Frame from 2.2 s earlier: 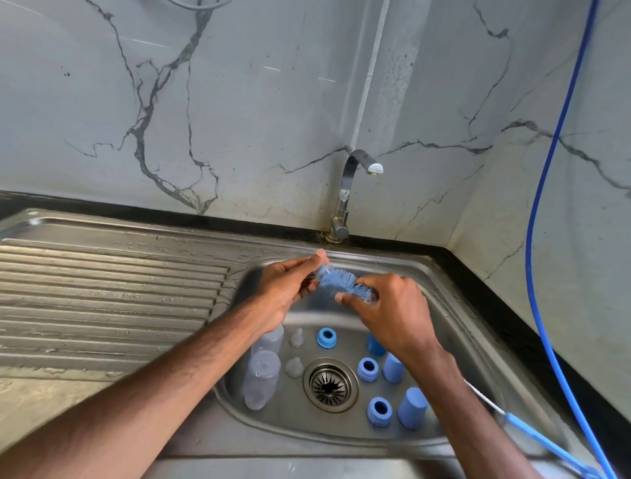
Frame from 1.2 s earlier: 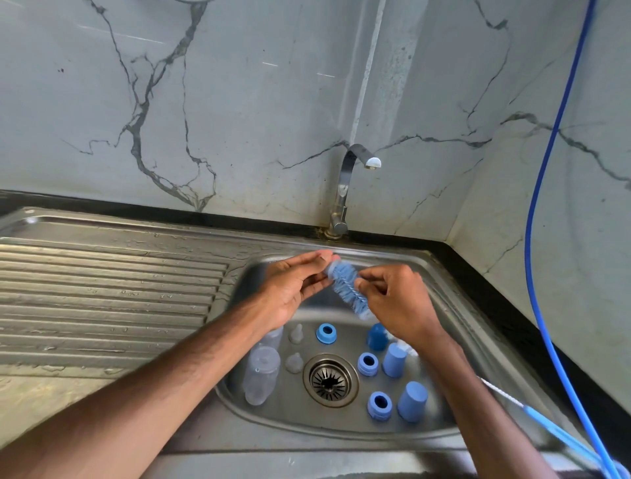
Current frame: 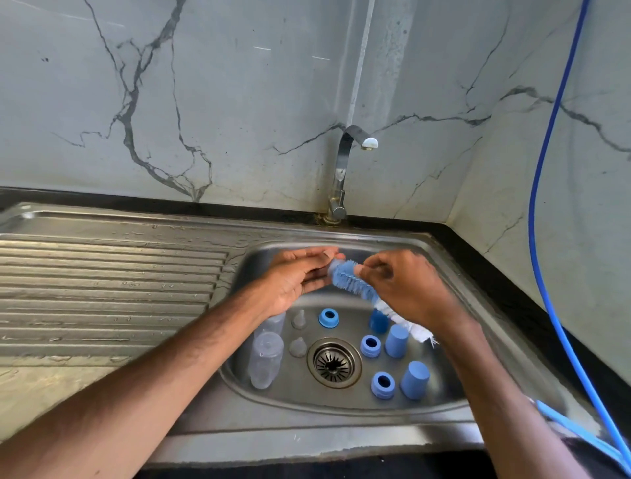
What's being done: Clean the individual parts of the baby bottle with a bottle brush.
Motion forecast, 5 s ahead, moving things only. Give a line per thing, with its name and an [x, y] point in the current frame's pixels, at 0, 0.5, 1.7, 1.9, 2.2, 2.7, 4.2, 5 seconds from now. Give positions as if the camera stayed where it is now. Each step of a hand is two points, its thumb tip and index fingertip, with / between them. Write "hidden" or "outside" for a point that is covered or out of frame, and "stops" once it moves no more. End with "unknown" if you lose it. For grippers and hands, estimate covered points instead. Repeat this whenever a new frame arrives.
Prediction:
blue and white bottle brush: [363, 288] [354, 271] [358, 260] [364, 251] [373, 246] [350, 255] [351, 248] [363, 249]
clear silicone bottle nipple: [334, 266] [333, 252] [341, 254] [348, 257] [348, 251] [336, 254] [340, 255] [346, 265]
left hand: [333, 257]/[338, 251] [333, 250]/[331, 247] [343, 262]/[345, 258] [349, 263]/[352, 260] [341, 261]/[344, 257] [337, 262]/[337, 257] [340, 262]/[341, 256] [342, 261]/[349, 267]
right hand: [355, 269]/[362, 265] [356, 268]/[356, 269] [363, 254]/[364, 251] [372, 248]/[374, 243] [384, 244]/[384, 239] [359, 253]/[360, 249] [360, 250]/[361, 243] [371, 247]/[372, 243]

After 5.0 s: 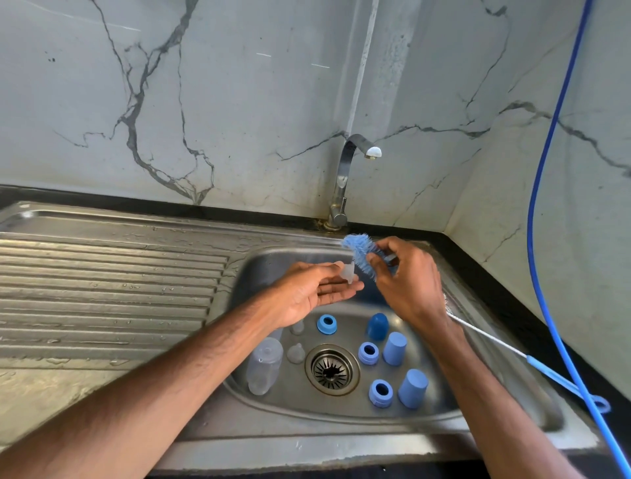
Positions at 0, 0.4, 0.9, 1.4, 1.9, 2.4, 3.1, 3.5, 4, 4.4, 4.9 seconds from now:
blue and white bottle brush: [365, 257] [361, 264] [368, 258] [366, 262] [378, 248] [354, 263] [360, 259] [368, 271] [376, 270] [378, 275] [378, 262]
clear silicone bottle nipple: [347, 272] [341, 264] [339, 263] [343, 267] [350, 266] [346, 267] [340, 268] [349, 278] [344, 276] [357, 283] [340, 259]
left hand: [343, 268]/[350, 274] [344, 278]/[346, 266] [344, 268]/[350, 261] [346, 275]/[341, 270] [351, 274]/[352, 269] [351, 277]/[345, 268] [344, 272]/[341, 260] [337, 286]/[344, 290] [344, 277]/[345, 269] [343, 285]/[355, 285] [339, 264]/[337, 256]
right hand: [372, 255]/[374, 251] [365, 262]/[367, 256] [377, 254]/[382, 249] [374, 263]/[375, 254] [386, 255]/[388, 246] [360, 267]/[363, 259] [368, 258]/[370, 253] [375, 262]/[374, 260] [379, 259]/[378, 258] [382, 269]/[382, 267] [385, 255]/[385, 254]

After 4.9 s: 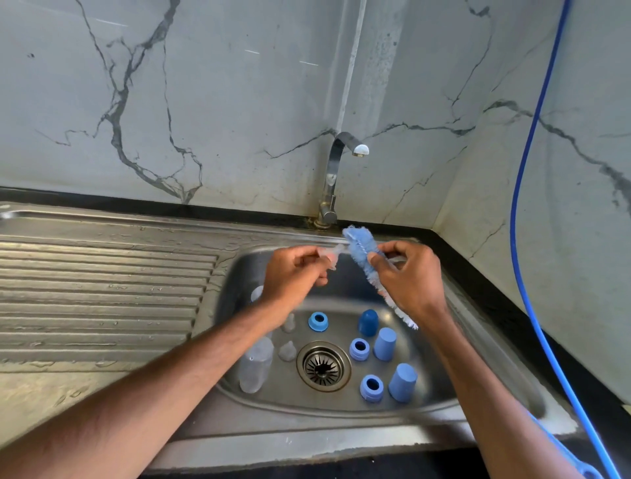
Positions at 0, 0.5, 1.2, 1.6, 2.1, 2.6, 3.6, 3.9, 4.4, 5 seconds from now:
blue and white bottle brush: [367, 259] [343, 254] [343, 254] [337, 253] [336, 263] [347, 277] [342, 285] [347, 286] [362, 291] [365, 282]
clear silicone bottle nipple: [329, 257] [332, 265] [329, 263] [321, 269] [322, 270] [327, 305] [285, 378] stops
light blue bottle collar ring: [372, 387] [372, 387] [372, 387] [372, 387] [372, 387] [372, 387] [372, 387] [372, 387] [374, 387] [337, 304]
left hand: [329, 262]/[327, 254] [333, 265]/[339, 264] [331, 263]/[337, 261] [323, 269]/[323, 271] [324, 271]/[327, 268] [334, 311]/[333, 302] [284, 376]/[291, 357] [329, 364]/[328, 349] [372, 394]/[372, 374] [342, 309]/[339, 301]
right hand: [374, 252]/[374, 250] [352, 256]/[355, 247] [350, 255]/[352, 248] [345, 254]/[347, 250] [344, 262]/[346, 259] [351, 276]/[354, 272] [347, 280]/[348, 280] [354, 284]/[356, 287] [370, 282]/[373, 293] [373, 295]/[372, 282]

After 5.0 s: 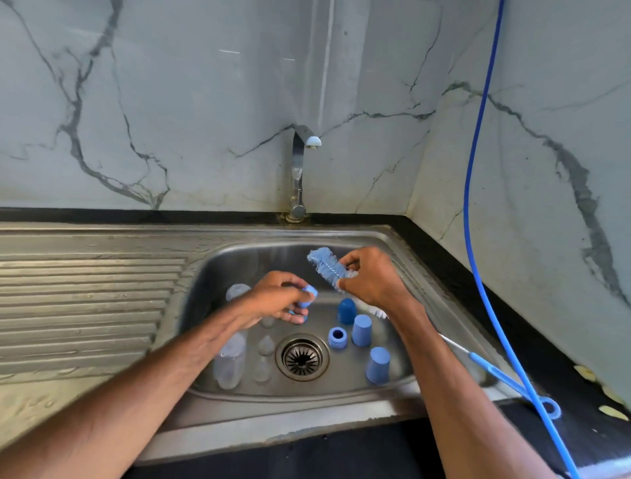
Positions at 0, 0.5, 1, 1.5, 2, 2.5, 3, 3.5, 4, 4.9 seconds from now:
blue and white bottle brush: [333, 272] [315, 279] [312, 283] [295, 270] [293, 267] [279, 267] [274, 267] [276, 272] [278, 264] [303, 255]
light blue bottle collar ring: [307, 295] [281, 270] [286, 264] [272, 247] [274, 247] [267, 243] [261, 246] [262, 247] [261, 242] [301, 250]
left hand: [311, 300]/[309, 292] [274, 262]/[288, 271] [299, 257]/[306, 268] [268, 235]/[283, 242] [267, 235]/[288, 246] [251, 231]/[277, 241] [249, 233]/[270, 245] [250, 236]/[272, 247] [248, 231]/[272, 238] [297, 240]/[316, 253]
right hand: [341, 284]/[339, 271] [316, 286]/[316, 269] [304, 283]/[308, 277] [303, 276]/[300, 289] [304, 280]/[300, 299] [295, 282]/[287, 282] [295, 282]/[305, 296] [287, 283]/[281, 299] [302, 281]/[307, 294] [312, 273]/[313, 281]

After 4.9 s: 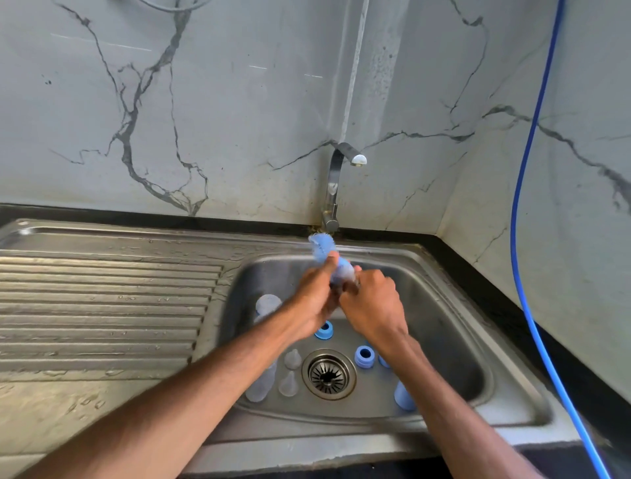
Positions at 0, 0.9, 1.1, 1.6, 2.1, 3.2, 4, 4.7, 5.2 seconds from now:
blue and white bottle brush: [341, 271] [315, 283] [322, 279] [349, 254] [343, 263] [354, 251] [349, 267] [343, 267] [342, 259]
light blue bottle collar ring: [338, 266] [298, 261] [251, 249] [325, 258] [316, 259] [333, 253] [330, 265] [319, 259] [318, 250]
left hand: [335, 255]/[353, 269] [286, 247]/[305, 258] [243, 236]/[260, 245] [335, 271]/[339, 251] [330, 270]/[329, 251] [330, 258]/[336, 246] [328, 283]/[329, 261] [326, 275]/[320, 255] [323, 262]/[322, 249]
right hand: [349, 290]/[350, 298] [326, 298]/[337, 313] [338, 292]/[334, 311] [359, 270]/[347, 269] [353, 279]/[361, 293] [361, 260]/[362, 273] [356, 276]/[356, 287] [351, 274]/[347, 285] [348, 265]/[343, 270]

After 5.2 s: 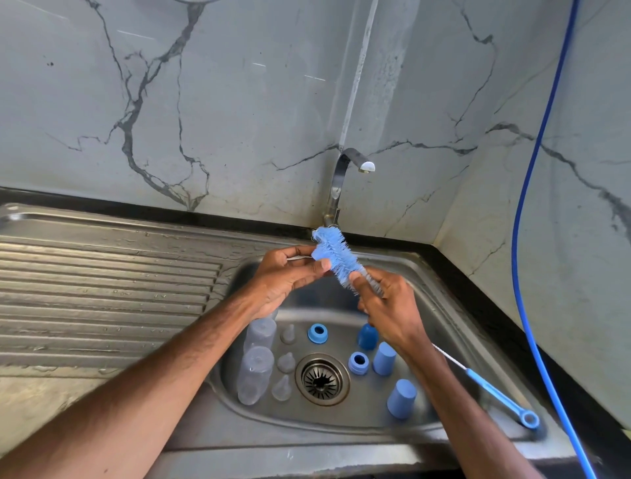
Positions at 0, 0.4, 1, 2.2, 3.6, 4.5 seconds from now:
blue and white bottle brush: [346, 265] [355, 260] [355, 261] [351, 263] [348, 266] [377, 270]
light blue bottle collar ring: [322, 254] [334, 254] [334, 260] [332, 265] [329, 264] [371, 364]
left hand: [327, 266]/[326, 253] [331, 258]/[333, 249] [331, 272]/[339, 256] [333, 269]/[337, 258] [330, 266]/[333, 259] [378, 373]/[376, 352]
right hand: [352, 270]/[346, 275] [359, 266]/[355, 278] [358, 267]/[360, 289] [356, 271]/[358, 289] [354, 272]/[354, 290] [385, 276]/[387, 288]

